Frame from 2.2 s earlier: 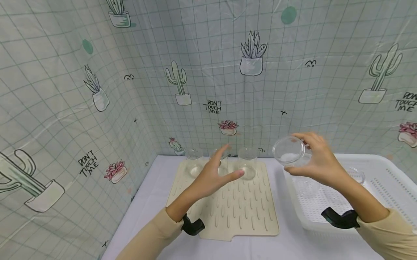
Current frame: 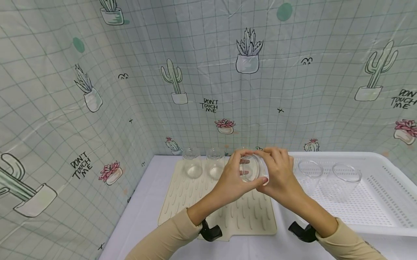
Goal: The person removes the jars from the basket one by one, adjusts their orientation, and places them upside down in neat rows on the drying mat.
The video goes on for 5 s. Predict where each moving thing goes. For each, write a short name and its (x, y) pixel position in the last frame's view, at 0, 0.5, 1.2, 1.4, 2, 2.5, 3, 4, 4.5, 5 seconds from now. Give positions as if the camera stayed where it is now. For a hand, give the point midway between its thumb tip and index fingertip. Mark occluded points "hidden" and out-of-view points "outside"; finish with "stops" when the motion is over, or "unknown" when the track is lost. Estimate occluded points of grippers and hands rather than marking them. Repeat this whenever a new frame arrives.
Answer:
clear plastic jar: (254, 168) (255, 167) (262, 163) (263, 163) (265, 160) (264, 159) (263, 160) (261, 160) (256, 159) (248, 159)
left hand: (260, 164) (257, 163) (252, 159) (252, 158) (250, 156) (249, 156) (248, 157) (237, 161) (218, 167) (201, 174)
right hand: (255, 168) (257, 167) (277, 156) (280, 157) (278, 160) (280, 157) (279, 157) (276, 154) (269, 153) (260, 150)

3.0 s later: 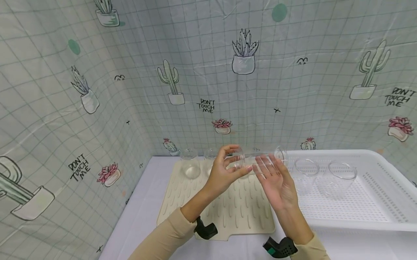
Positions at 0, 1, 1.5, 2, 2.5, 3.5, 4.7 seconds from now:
clear plastic jar: (260, 160) (258, 159) (253, 158) (245, 158) (230, 165) (206, 173) (190, 182)
left hand: (245, 156) (234, 160) (215, 167) (198, 174) (186, 189) (184, 206) unknown
right hand: (275, 156) (272, 154) (265, 152) (256, 149) (244, 153) (213, 161) (189, 173)

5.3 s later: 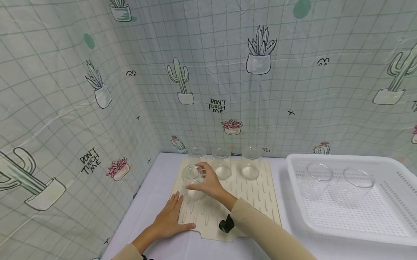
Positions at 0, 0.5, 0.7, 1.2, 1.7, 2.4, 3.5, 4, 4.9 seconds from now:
right hand: (193, 174) (192, 175) (194, 173) (202, 164) (218, 150) (248, 140) (309, 142) (336, 143) (360, 159)

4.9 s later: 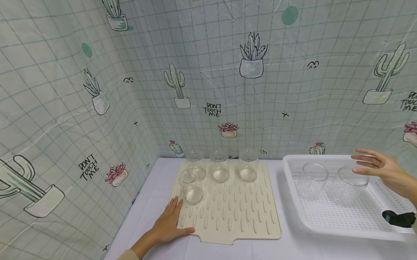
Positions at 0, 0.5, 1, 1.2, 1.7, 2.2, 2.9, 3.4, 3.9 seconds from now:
clear plastic jar: (347, 186) (347, 186) (347, 185) (346, 186) (346, 186) (349, 183) (358, 175) (365, 173) (361, 169)
right hand: (354, 158) (352, 169) (347, 177) (345, 179) (342, 181) (344, 177) (353, 169) (356, 165) (350, 163)

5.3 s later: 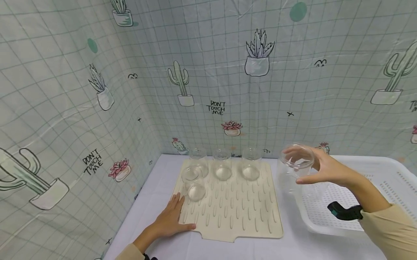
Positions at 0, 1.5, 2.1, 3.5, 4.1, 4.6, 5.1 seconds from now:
clear plastic jar: (295, 168) (252, 171) (249, 170) (256, 170) (261, 171) stops
left hand: (191, 208) (194, 169) (214, 164) (251, 164) (254, 168) (253, 167) (250, 166)
right hand: (292, 165) (250, 171) (249, 173) (259, 170) (259, 174) (259, 172) (276, 162)

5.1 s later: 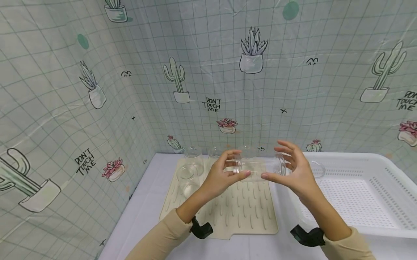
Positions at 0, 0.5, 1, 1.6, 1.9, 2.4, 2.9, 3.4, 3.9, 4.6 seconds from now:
clear plastic jar: (259, 167) (259, 167) (260, 168) (260, 168) (260, 168) (261, 166) (260, 161) (250, 163) (244, 166) (238, 174)
left hand: (246, 161) (246, 160) (247, 160) (246, 161) (246, 161) (247, 160) (237, 157) (218, 155) (195, 162) (180, 181)
right hand: (271, 157) (276, 159) (271, 163) (273, 163) (272, 162) (273, 161) (271, 157) (262, 155) (254, 155) (242, 161)

